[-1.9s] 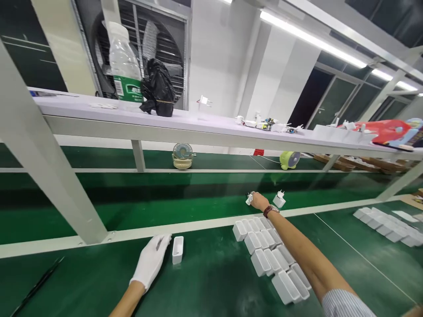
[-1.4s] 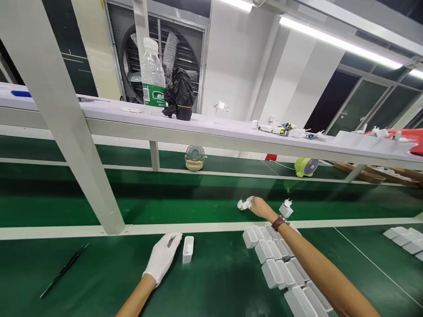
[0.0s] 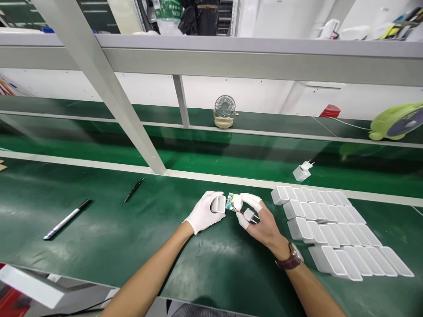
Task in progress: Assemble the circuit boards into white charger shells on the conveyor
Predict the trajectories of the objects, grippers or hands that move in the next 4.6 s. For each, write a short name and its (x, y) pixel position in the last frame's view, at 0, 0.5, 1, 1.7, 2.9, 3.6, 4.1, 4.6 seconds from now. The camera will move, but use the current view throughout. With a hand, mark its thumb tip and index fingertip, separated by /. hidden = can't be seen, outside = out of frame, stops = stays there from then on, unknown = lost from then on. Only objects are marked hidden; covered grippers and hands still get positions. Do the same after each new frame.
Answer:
circuit board with white plug cap: (238, 205) (233, 207) (232, 206) (230, 206) (226, 198) (226, 201) (224, 198) (215, 205)
white charger shell: (218, 204) (220, 207) (221, 209) stops
left hand: (223, 214)/(223, 194) (222, 214)/(226, 195) (222, 214)/(228, 196) (225, 215)/(228, 198) (223, 206)/(226, 204) (224, 206)/(226, 204) (213, 200)/(220, 191) (221, 210)/(222, 193)
right hand: (244, 213)/(243, 196) (241, 220)/(239, 202) (238, 219)/(238, 201) (237, 219)/(237, 200) (235, 221)/(227, 208) (233, 222)/(225, 212) (234, 217)/(227, 208) (229, 220)/(224, 210)

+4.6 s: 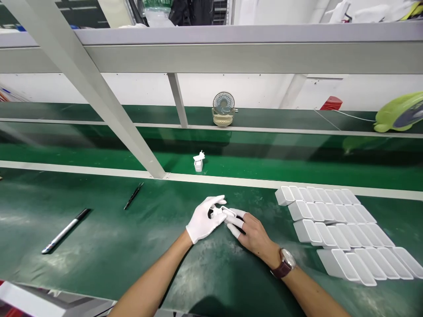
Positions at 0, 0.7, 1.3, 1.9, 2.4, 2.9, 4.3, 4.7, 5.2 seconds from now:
circuit board with white plug cap: (219, 212) (222, 215) stops
left hand: (224, 215)/(225, 196) (229, 221)/(230, 206) stops
right hand: (234, 225)/(227, 215) (238, 225)/(236, 213) (232, 224)/(233, 213) (240, 222)/(238, 210) (242, 221)/(237, 212) (240, 225)/(235, 210) (241, 222)/(234, 209) (242, 221)/(234, 210) (240, 222)/(236, 211)

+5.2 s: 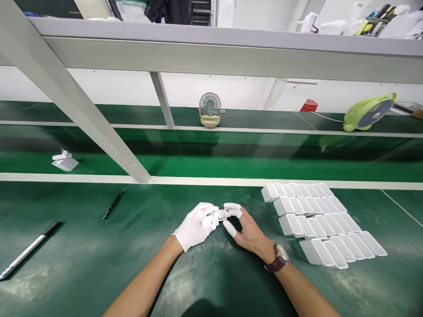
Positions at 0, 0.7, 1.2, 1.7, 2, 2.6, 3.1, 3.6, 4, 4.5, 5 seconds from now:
circuit board with white plug cap: (211, 220) (211, 220) (211, 218) (211, 212) (209, 215) (208, 224) (204, 225) (223, 234) (252, 228) (197, 159) (216, 152)
white charger shell: (221, 215) (221, 214) (220, 214) (220, 212) (219, 215) (213, 236) (206, 240) (227, 240) (252, 226) (201, 160) (215, 156)
left hand: (211, 223)/(219, 211) (212, 221)/(218, 210) (213, 220)/(217, 210) (212, 217)/(214, 199) (212, 217)/(215, 201) (224, 226)/(220, 202) (224, 229)/(218, 202) (216, 224)/(219, 215) (216, 216)/(214, 208) (189, 167)/(183, 164) (210, 175)/(206, 172)
right hand: (228, 223)/(224, 213) (227, 223)/(222, 212) (227, 224)/(220, 212) (227, 223)/(221, 211) (223, 224)/(215, 212) (228, 212)/(218, 210) (228, 214)/(221, 208) (229, 219)/(222, 209) (230, 220)/(224, 213) (226, 221)/(222, 212) (226, 217)/(224, 211)

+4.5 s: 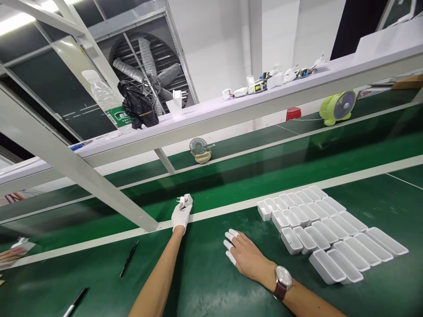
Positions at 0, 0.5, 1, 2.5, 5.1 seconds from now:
circuit board with white plug cap: (182, 202) (71, 226) stops
white charger shell: (188, 201) (72, 222) stops
white charger shell: (264, 210) (264, 210) (261, 207) (214, 232) (216, 233)
left hand: (191, 205)/(186, 204) (208, 209)/(205, 206) (268, 218)/(264, 214) (220, 238)/(215, 220) unknown
right hand: (230, 253)/(225, 244) (228, 249)/(226, 242) (230, 250)/(229, 246) (231, 242)/(225, 241) unknown

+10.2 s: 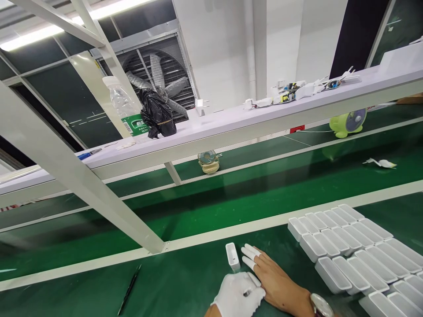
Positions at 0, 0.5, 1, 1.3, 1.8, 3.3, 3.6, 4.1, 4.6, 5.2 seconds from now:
white charger shell: (233, 256) (233, 256) (233, 256) (233, 256) (233, 256) (233, 247) stops
circuit board with white plug cap: (381, 163) (381, 163) (381, 163) (381, 163) (381, 163) (381, 163) (381, 163) (381, 163) (278, 193) (261, 198)
left hand: (268, 291)/(264, 309) (260, 285)/(260, 303) (261, 279)/(258, 295) (262, 280)/(257, 294) (258, 288)/(257, 304) (237, 253)/(226, 234) (214, 240)/(213, 233) (210, 238)/(214, 236) (212, 240)/(218, 240) (212, 241)/(219, 243)
right hand: (261, 283)/(242, 264) (260, 282)/(243, 262) (258, 278)/(250, 258) (258, 277)/(248, 258) (257, 276)/(247, 262) (251, 269)/(244, 255) (251, 269)/(244, 253) (251, 272)/(245, 260) (282, 195)/(281, 188) (268, 195)/(268, 190)

